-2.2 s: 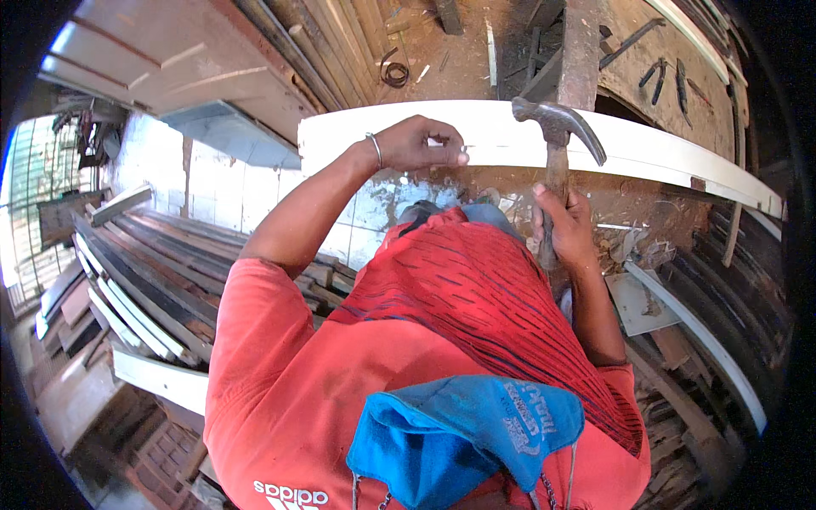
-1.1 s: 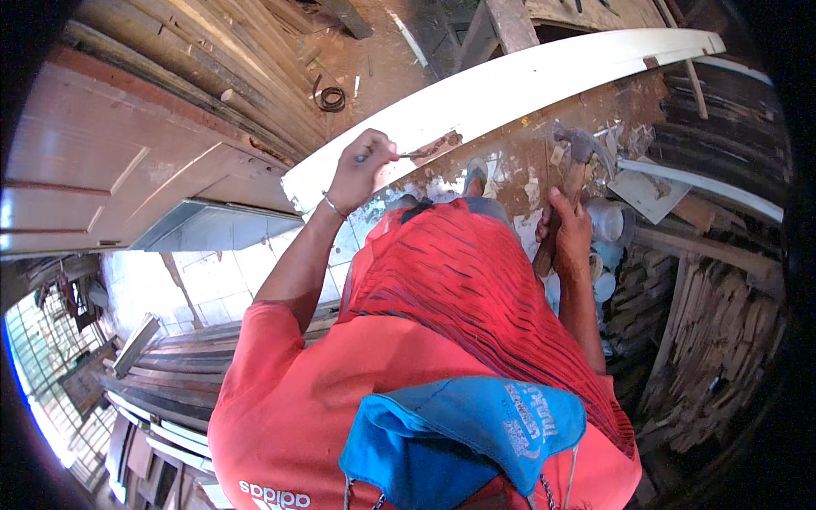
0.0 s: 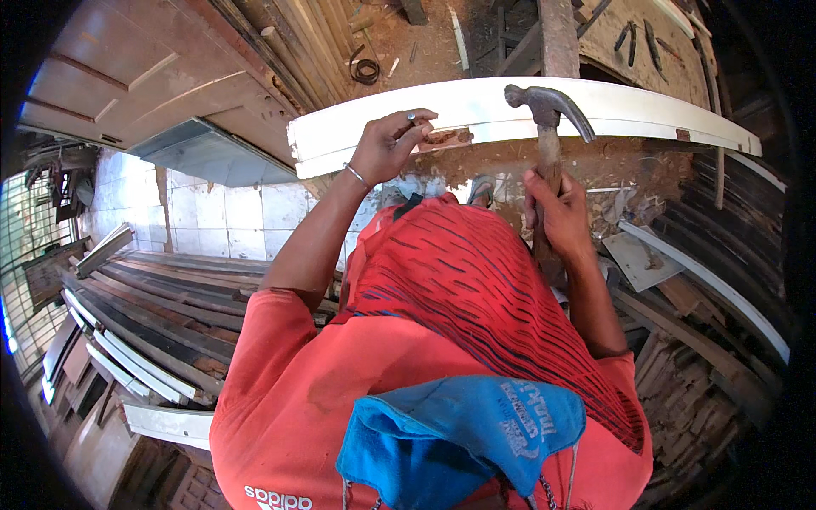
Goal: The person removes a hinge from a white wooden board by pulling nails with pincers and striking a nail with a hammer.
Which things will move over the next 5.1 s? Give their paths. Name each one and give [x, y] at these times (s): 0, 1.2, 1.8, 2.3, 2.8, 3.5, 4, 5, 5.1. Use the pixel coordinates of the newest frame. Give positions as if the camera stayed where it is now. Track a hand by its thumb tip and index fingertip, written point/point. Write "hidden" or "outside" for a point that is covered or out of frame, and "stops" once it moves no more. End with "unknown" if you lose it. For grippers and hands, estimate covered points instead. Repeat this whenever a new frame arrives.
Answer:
claw hammer with wooden handle: [549, 156] [631, 184] [560, 166] [592, 144] [567, 170] [549, 180] [527, 180] [604, 111] [608, 105]
long metal nail (punch): [404, 129] [435, 127] [467, 124] [492, 123] [410, 106] [464, 112] [470, 128] [454, 129] [450, 132]
left hand: [427, 131]/[430, 122] [445, 134]/[446, 125] [442, 89]/[445, 132] [510, 125]/[503, 122] [425, 80]/[430, 76] [472, 122]/[478, 119] [473, 143]/[478, 142] [471, 137]/[472, 132] [467, 139]/[470, 136]
right hand: [527, 176]/[530, 187] [636, 184]/[580, 154] [545, 181]/[548, 193] [576, 159]/[577, 173] [550, 182]/[550, 195] [533, 196]/[533, 209] [524, 199]/[520, 220] [592, 121]/[581, 130] [596, 116]/[587, 125]

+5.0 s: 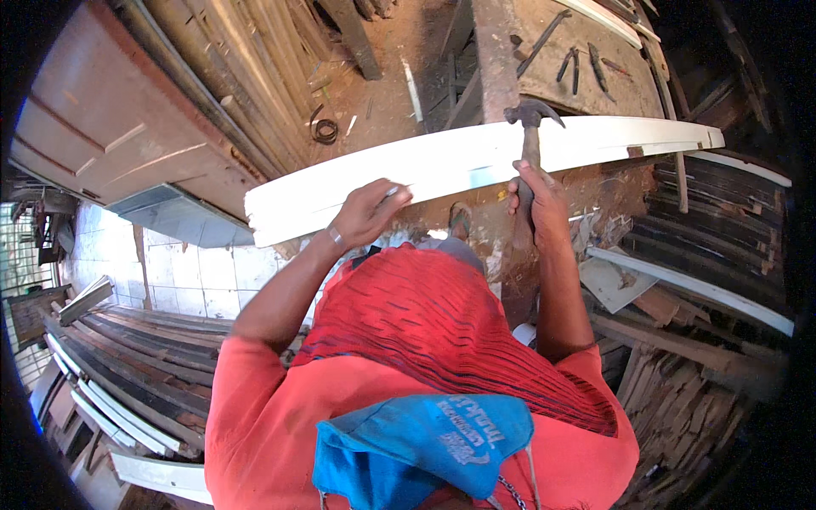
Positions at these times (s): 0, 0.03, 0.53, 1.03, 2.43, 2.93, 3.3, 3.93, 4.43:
claw hammer with wooden handle: [530, 153] [535, 146] [559, 84] [543, 56] stops
black-handled pincers: [570, 68] [570, 68] [570, 68] [562, 69] [374, 150] [356, 155] [359, 153] [360, 162] [426, 123]
long metal nail (punch): [390, 193] [386, 197] [437, 162] [368, 251] [356, 177] hidden hidden hidden [330, 178]
left hand: [405, 199]/[408, 193] [402, 202]/[406, 197] [449, 154]/[446, 161] [370, 235]/[362, 236] [372, 185]/[359, 167] [370, 189]/[363, 177] [371, 191]/[365, 178] [378, 194]/[367, 184] [346, 171]/[338, 179]
right hand: [523, 164]/[516, 173] [528, 157]/[521, 168] [551, 85]/[550, 93] [548, 76]/[561, 78] [372, 76]/[352, 105] [356, 77]/[327, 124] [352, 89]/[334, 130] [353, 104]/[355, 143] [445, 51]/[434, 74]

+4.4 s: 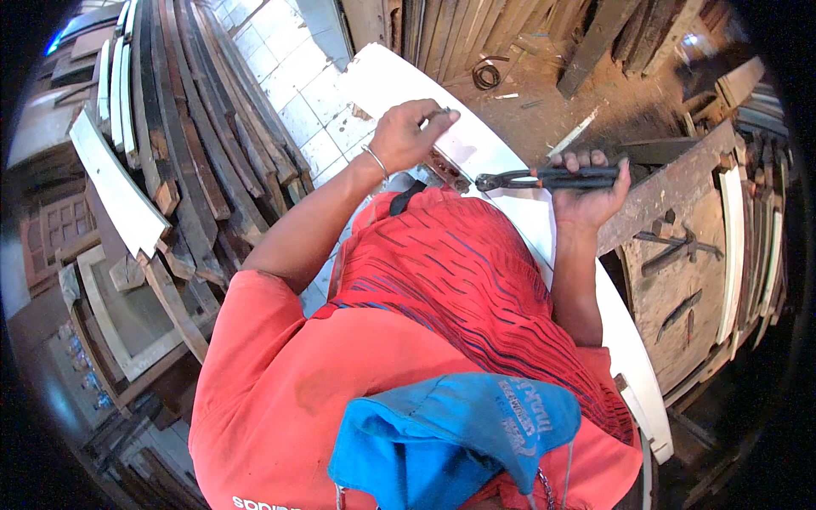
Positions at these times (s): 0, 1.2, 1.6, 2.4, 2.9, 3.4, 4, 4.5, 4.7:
black-handled pincers: [542, 178] [476, 118] [512, 176] [500, 131] [480, 122] [465, 115] [437, 108] [368, 163] [419, 93]
long metal nail (punch): [436, 115] hidden hidden [463, 129] hidden hidden hidden [406, 194] [386, 188]
left hand: [452, 125]/[441, 122] [455, 159]/[461, 141] [463, 183]/[469, 169] [463, 148]/[472, 124] [459, 156]/[463, 138] [455, 158]/[454, 139] [446, 152]/[440, 134] [416, 184]/[407, 174] [401, 181]/[396, 172]
right hand: [625, 160]/[596, 161] [519, 66]/[487, 90] [576, 150]/[548, 167] [570, 86]/[536, 82] [530, 70]/[489, 67] [494, 60]/[475, 83] [433, 48]/[433, 76] [324, 144]/[348, 155] [418, 1]/[424, 65]

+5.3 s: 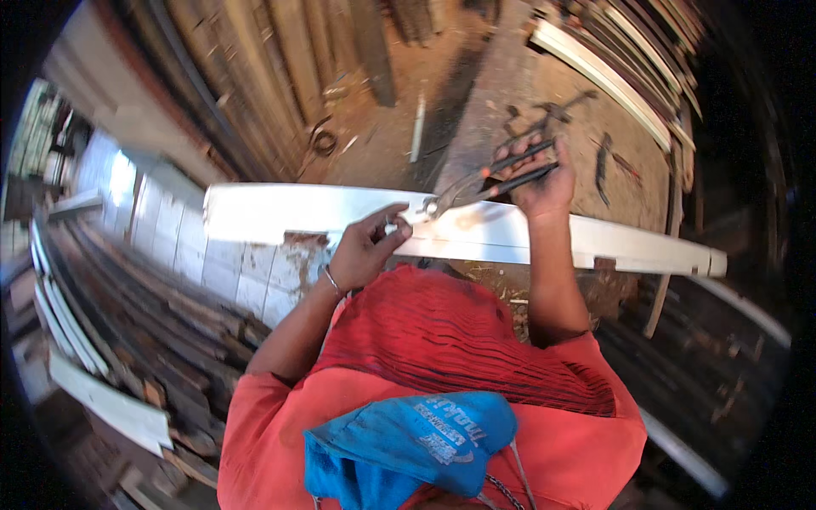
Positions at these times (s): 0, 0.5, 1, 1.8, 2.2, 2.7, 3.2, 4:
black-handled pincers: [495, 180] [620, 203] [590, 174] stops
long white wooden board: [497, 233] [497, 233] [497, 233] [497, 233] [497, 233] [535, 242] [536, 231] [558, 204]
long metal nail (punch): [390, 227] [414, 240] [368, 248] [459, 266] [555, 182] [595, 147] stops
left hand: [404, 234]/[400, 213] [432, 246]/[431, 230] [386, 235]/[389, 223] [420, 263]/[423, 263] [449, 248]/[445, 245] [506, 264]/[526, 231] [500, 257]/[529, 227] [510, 223]/[515, 193]
right hand: [563, 139]/[537, 142] [654, 239]/[643, 230] [591, 189]/[574, 180] [477, 302]/[468, 293] [569, 208]/[564, 207] [597, 271]/[587, 281] [620, 251]/[606, 244] [611, 225]/[608, 232]

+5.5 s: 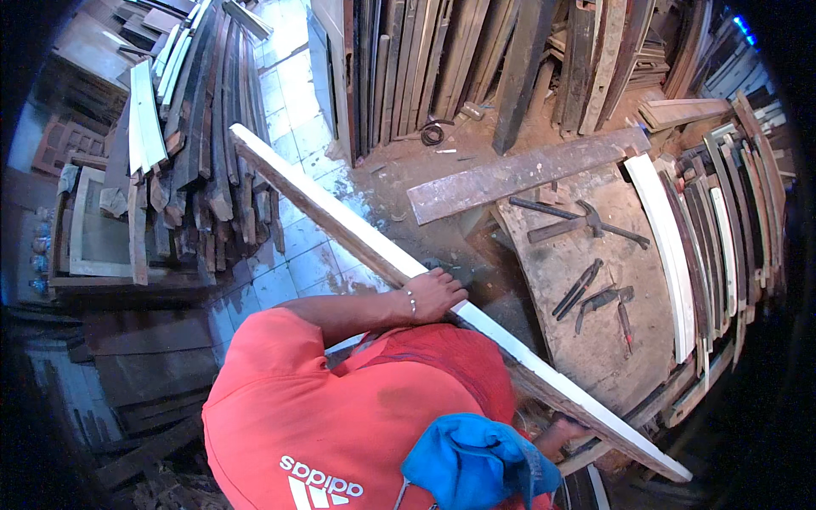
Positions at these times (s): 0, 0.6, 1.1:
long white wooden board: [474, 321] [432, 330] [451, 333]
left hand: [447, 306]/[459, 295] [328, 262]/[334, 242] [282, 210]/[288, 190]
right hand: [598, 425]/[596, 405] [525, 406]/[526, 381] [494, 380]/[494, 347]

